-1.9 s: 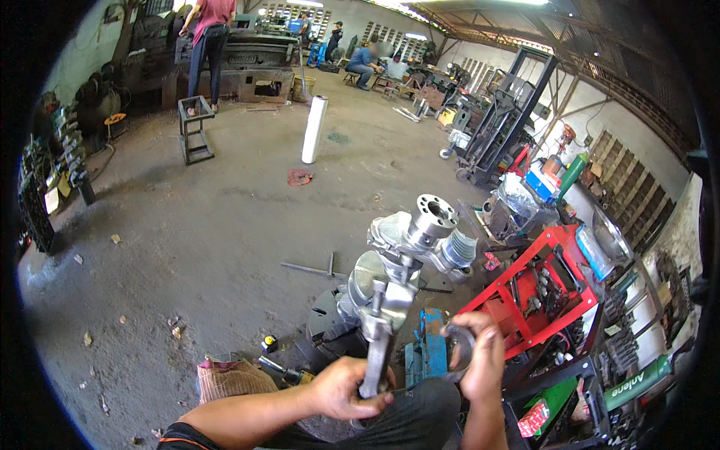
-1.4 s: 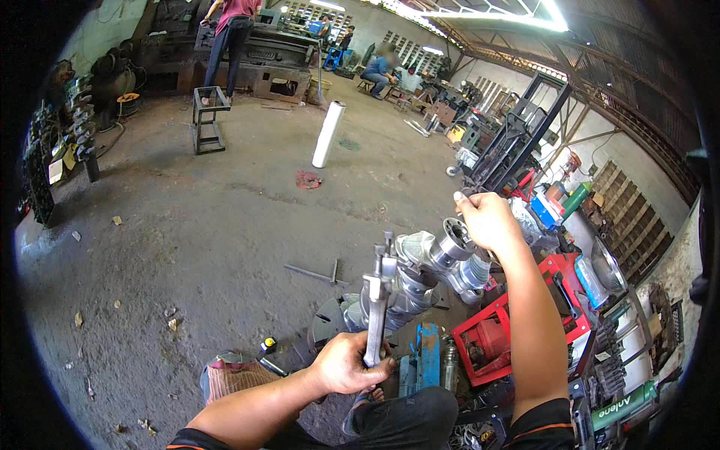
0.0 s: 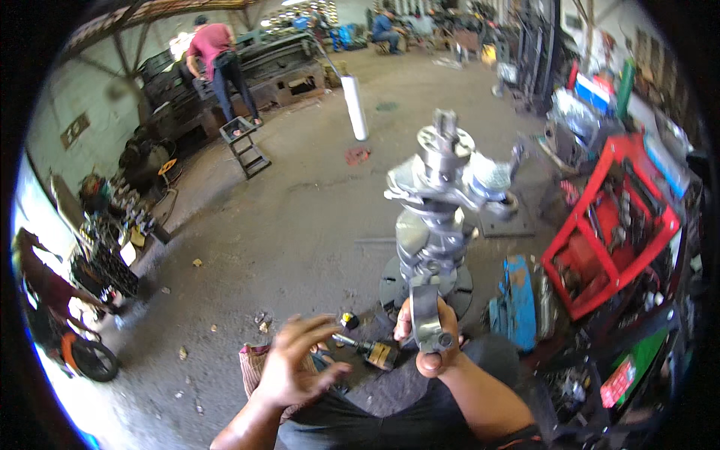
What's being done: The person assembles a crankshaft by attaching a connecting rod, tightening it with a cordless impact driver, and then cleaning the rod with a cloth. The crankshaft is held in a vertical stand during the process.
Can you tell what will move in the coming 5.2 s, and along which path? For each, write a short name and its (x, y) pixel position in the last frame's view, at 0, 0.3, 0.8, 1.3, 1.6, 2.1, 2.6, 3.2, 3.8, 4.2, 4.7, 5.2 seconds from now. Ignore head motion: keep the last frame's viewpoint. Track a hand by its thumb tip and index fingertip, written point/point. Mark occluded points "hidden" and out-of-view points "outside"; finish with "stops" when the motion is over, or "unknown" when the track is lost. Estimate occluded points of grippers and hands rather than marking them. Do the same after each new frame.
steel connecting rod with bolts: (426, 318) (445, 346) (437, 325) (435, 331) (428, 341) (407, 348) (416, 354) (407, 353) (388, 365) (390, 357) (407, 375) (421, 365)
brown ribbed cloth: (264, 369) (264, 369) (255, 353) (287, 361) (410, 360) (411, 341) (365, 435) (284, 371) (283, 380) stops
left hand: (344, 370)/(334, 333) (317, 412)/(295, 375) (216, 346)/(233, 333) (260, 373)/(273, 339) (392, 386)/(415, 344) (383, 365)/(404, 320) (353, 398)/(369, 374) (306, 388)/(269, 353) (395, 345)/(335, 281) (402, 359)/(341, 283) (392, 401)/(402, 349) (394, 400)/(376, 368)
right hand: (418, 372)/(402, 315) (408, 360)/(418, 328) (462, 363)/(418, 326) (450, 371)/(414, 335) (442, 386)/(392, 325) (400, 380)/(389, 327) (393, 399)/(400, 336) (391, 409)/(378, 338) (376, 410)/(365, 346) (379, 412)/(369, 350) (446, 395)/(372, 375) (475, 336)/(389, 350)

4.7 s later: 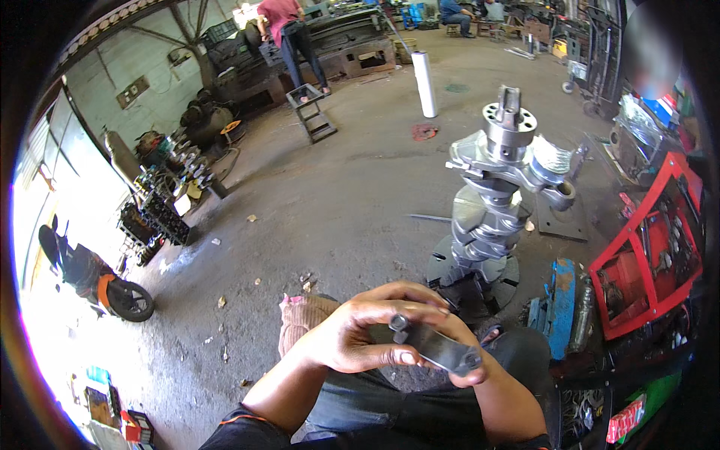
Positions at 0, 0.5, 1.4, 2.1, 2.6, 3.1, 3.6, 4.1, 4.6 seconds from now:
steel connecting rod with bolts: (436, 346) (452, 343) (424, 343) (420, 332) (436, 326) (452, 349) (467, 358) (447, 379) (432, 367)
left hand: (415, 368)/(438, 317) (417, 369)/(408, 329) (399, 361)/(373, 315) (381, 327)/(385, 301) (407, 358)/(397, 321) (427, 429)/(463, 340) (433, 404)/(467, 333) (428, 402)/(472, 353) outside/(483, 388)
right hand: (469, 376)/(402, 342) (512, 323)/(424, 321) (477, 311)/(394, 345) (453, 288)/(403, 349) (474, 337)/(408, 326) (436, 397)/(421, 318) (432, 367)/(444, 314) (426, 383)/(432, 342) (419, 390)/(428, 342)

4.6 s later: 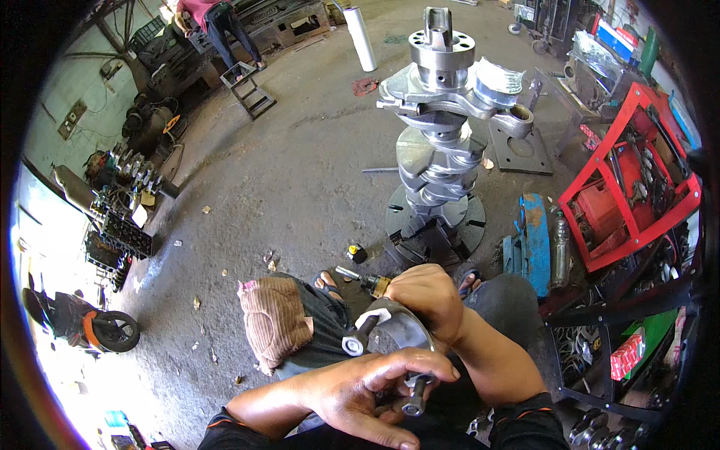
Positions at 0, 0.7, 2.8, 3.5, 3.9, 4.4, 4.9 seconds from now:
steel connecting rod with bolts: (401, 335) (412, 321) (397, 260) (389, 281) (403, 283) (394, 307) (390, 325)
left hand: (416, 449)/(461, 356) (416, 425)/(446, 355) (409, 351)/(403, 285) (417, 363)/(414, 288) (343, 287)/(317, 250) (396, 284)/(328, 209) (392, 299)/(316, 215)
right hand: (392, 364)/(390, 307) (396, 349)/(387, 302) (415, 288)/(389, 242) (426, 296)/(375, 275) (463, 306)/(387, 286) (414, 341)/(372, 278) (404, 365)/(376, 296)

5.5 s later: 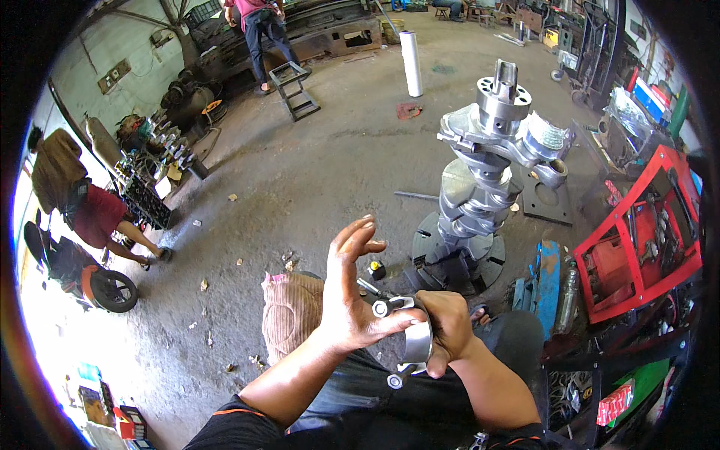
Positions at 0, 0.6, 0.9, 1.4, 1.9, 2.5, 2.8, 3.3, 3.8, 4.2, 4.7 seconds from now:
steel connecting rod with bolts: (417, 337) (443, 346) (452, 347) (452, 347) (451, 347) (446, 341) (451, 333) (448, 325) (425, 324) (419, 325) (417, 317)
brown ribbed cloth: (292, 314) (292, 314) (292, 314) (292, 314) (292, 314) (305, 309) (279, 306) (307, 322) (425, 317) (419, 347) (398, 276)
left hand: (423, 322)/(367, 224) (386, 372)/(422, 296) (392, 393)/(417, 355) (420, 423)/(458, 380) (388, 411)/(411, 392) (327, 337)/(306, 292) (251, 292)/(262, 277) (249, 290)/(279, 281) (410, 362)/(428, 323) (409, 381)/(430, 349) (390, 318)/(418, 282)
right hand: (420, 389)/(412, 315) (425, 351)/(439, 316) (435, 345)/(446, 318) (432, 345)/(441, 317) (451, 396)/(441, 317) (463, 387)/(437, 314) (472, 376)/(441, 310) (477, 364)/(429, 308) (447, 366)/(407, 299) (401, 379)/(423, 313) (406, 336)/(404, 273)

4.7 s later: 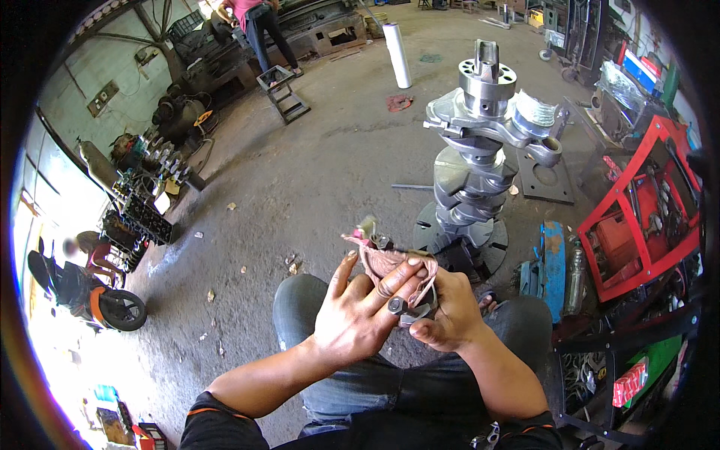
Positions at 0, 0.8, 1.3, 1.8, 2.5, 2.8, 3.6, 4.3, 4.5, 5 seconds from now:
steel connecting rod with bolts: (416, 312) (415, 331) (448, 313) (436, 296) (433, 302) (446, 296) (434, 284) (439, 293) (429, 283) (430, 278)
brown ribbed cloth: (396, 270) (415, 342) (294, 360) (419, 285) (421, 363) (358, 356) (365, 298) (338, 326) (382, 328) (387, 322)
left hand: (392, 314)/(416, 275) (415, 360)/(428, 310) (250, 334)/(311, 312) (402, 324)/(428, 285) (411, 355)/(439, 320) (327, 312)/(341, 285) (342, 270)/(327, 232) (321, 310)/(325, 284) (396, 355)/(400, 314) (392, 327)/(377, 283)
right hand: (405, 332)/(402, 267) (404, 366)/(400, 291) (420, 369)/(439, 287) (427, 327)/(411, 263) (404, 356)/(430, 287) (416, 355)/(431, 279) (461, 321)/(418, 293) (501, 288)/(416, 314) (464, 305)/(401, 283) (445, 322)/(409, 271)

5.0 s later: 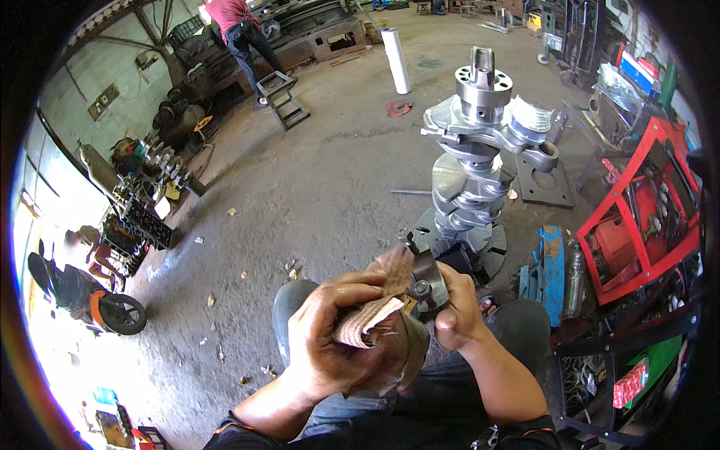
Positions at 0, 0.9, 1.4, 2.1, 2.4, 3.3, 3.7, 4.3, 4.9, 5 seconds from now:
steel connecting rod with bolts: (428, 283) (442, 265) (456, 263) (446, 267) (467, 284) (433, 297) (430, 311) (443, 311) (428, 310) (430, 315)
brown ribbed cloth: (385, 326) (402, 305) (368, 344) (395, 329) (349, 323) (426, 299) (356, 379) (298, 313) stops
left hand: (391, 332)/(375, 288) (408, 332)/(412, 284) (364, 337)/(362, 286) (403, 344)/(404, 299) (360, 326)/(345, 291) (416, 339)/(440, 290) (338, 354)/(362, 327) (313, 314)/(272, 267) (425, 314)/(350, 209) (434, 299)/(374, 214)
right hand: (442, 327)/(407, 276) (401, 288)/(440, 257) (413, 302)/(436, 266) (410, 295)/(418, 275) (422, 319)/(441, 293) (422, 335)/(419, 271) (402, 365)/(421, 289) (426, 346)/(423, 297) (414, 365)/(410, 295) (408, 366)/(412, 295)

